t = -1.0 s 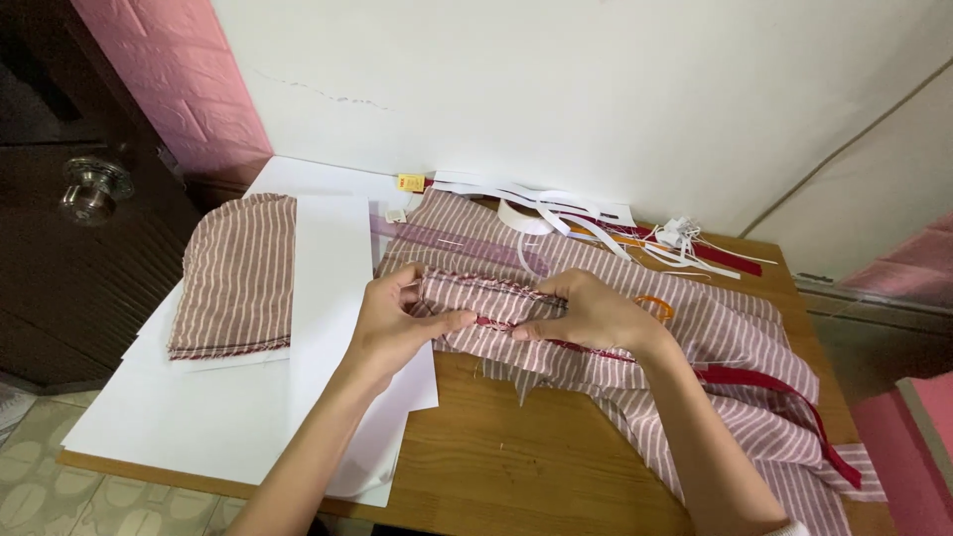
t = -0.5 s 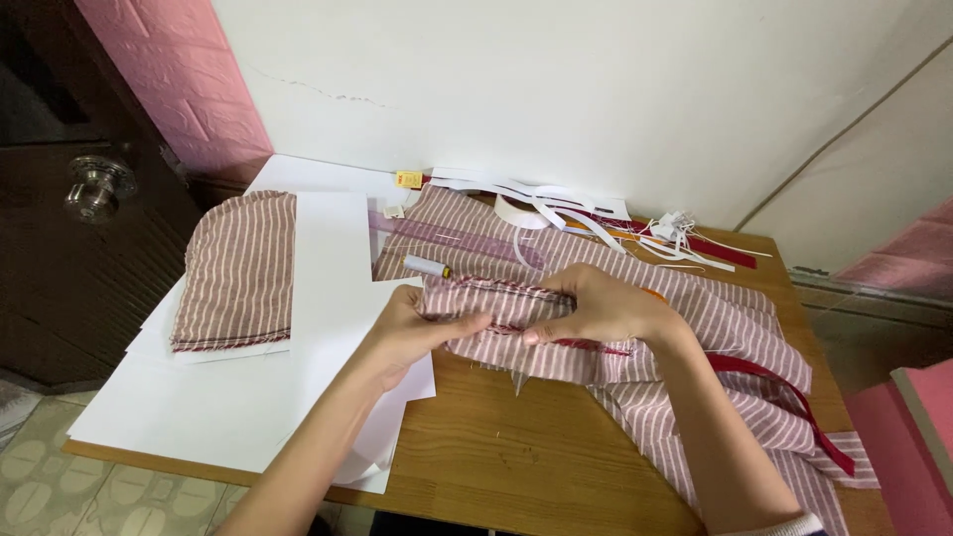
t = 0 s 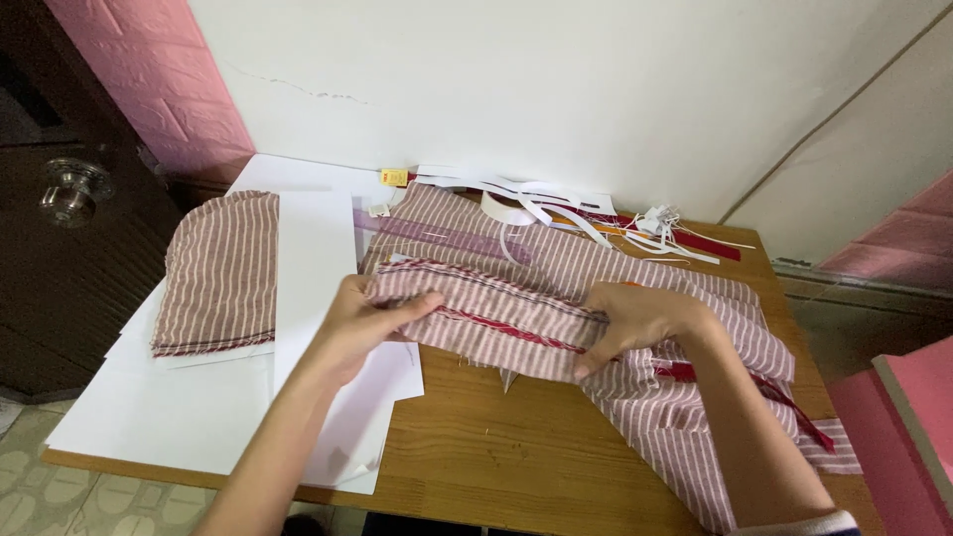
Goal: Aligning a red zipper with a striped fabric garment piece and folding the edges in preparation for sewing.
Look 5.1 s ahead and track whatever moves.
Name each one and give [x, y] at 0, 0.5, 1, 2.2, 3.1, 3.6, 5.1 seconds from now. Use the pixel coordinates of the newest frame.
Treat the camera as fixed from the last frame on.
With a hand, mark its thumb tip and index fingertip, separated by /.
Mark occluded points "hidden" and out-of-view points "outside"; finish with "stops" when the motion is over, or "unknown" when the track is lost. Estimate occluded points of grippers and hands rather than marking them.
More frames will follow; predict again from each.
striped fabric piece with red zipper: [506, 325] [522, 291] [521, 287] [499, 272] [522, 317] [511, 309] [517, 316]
left hand: [437, 301]/[428, 293] [415, 268]/[413, 277] [442, 287]/[426, 270] [435, 270]/[422, 260] [444, 277]/[436, 299] [468, 292]/[448, 288] [461, 275]/[446, 289]
right hand: [580, 372]/[587, 354] [623, 315]/[642, 323] [639, 307]/[645, 310] [603, 305]/[606, 289] [612, 304]/[632, 259] [475, 287]/[475, 293] [482, 297]/[491, 309]

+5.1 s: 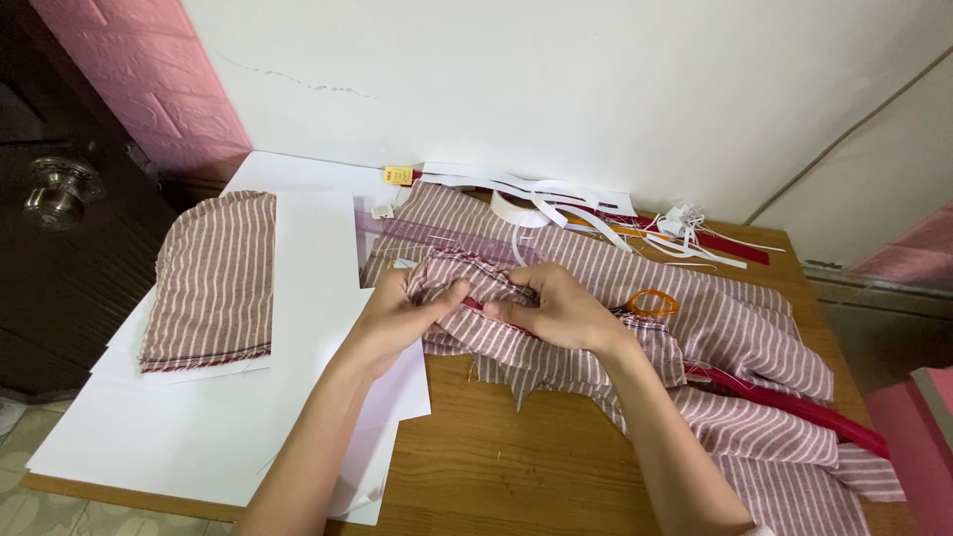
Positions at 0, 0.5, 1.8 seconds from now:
left hand: [472, 288]/[455, 303] [467, 296]/[454, 281] [436, 315]/[444, 290]
right hand: [494, 310]/[504, 323] [486, 297]/[495, 314] [488, 318]/[475, 301]

